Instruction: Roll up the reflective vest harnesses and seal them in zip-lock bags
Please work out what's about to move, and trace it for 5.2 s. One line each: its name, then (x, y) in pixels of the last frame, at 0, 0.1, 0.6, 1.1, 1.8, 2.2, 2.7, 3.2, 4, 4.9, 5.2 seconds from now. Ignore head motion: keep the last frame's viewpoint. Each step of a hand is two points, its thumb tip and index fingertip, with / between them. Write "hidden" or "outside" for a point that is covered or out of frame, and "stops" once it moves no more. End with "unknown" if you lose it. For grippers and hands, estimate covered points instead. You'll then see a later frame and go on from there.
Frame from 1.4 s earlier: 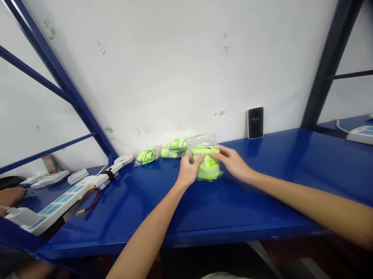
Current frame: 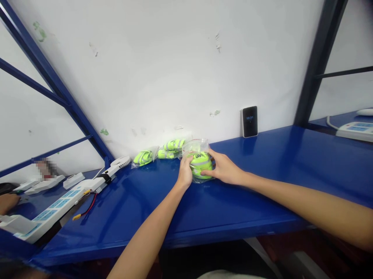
zip-lock bag with rolled neon reflective harness: (200, 164) (200, 164) (201, 165) (204, 168) (201, 170) (195, 161) (194, 173) (196, 186) (213, 188) (213, 189) (216, 191)
left hand: (193, 155)/(196, 152) (193, 156)/(195, 149) (191, 152)/(195, 151) (197, 159)/(203, 152) (196, 183)/(206, 176) (192, 174)/(201, 165) (207, 201)/(214, 185) (174, 158)/(181, 162) (193, 170)/(192, 174) (191, 173)/(190, 161) (191, 176)/(195, 166)
right hand: (201, 173)/(200, 156) (201, 172)/(201, 155) (204, 160)/(199, 152) (206, 158)/(200, 154) (212, 175)/(213, 175) (208, 171)/(203, 166) (207, 160)/(204, 164) (206, 167)/(201, 155) (208, 164)/(203, 159) (197, 164)/(193, 159) (200, 165)/(201, 167)

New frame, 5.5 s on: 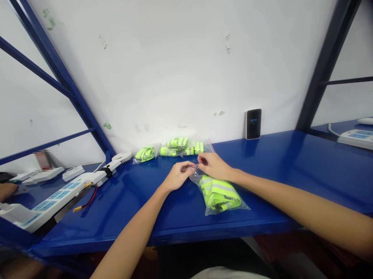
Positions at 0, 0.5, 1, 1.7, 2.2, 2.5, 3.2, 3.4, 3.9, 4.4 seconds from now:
left hand: (195, 170)/(198, 168) (188, 164)/(188, 168) (193, 167)/(191, 172) (193, 166)/(193, 170) (194, 166)/(193, 169) (193, 166)/(194, 169) (195, 168)/(197, 168) (194, 167)/(196, 169) stops

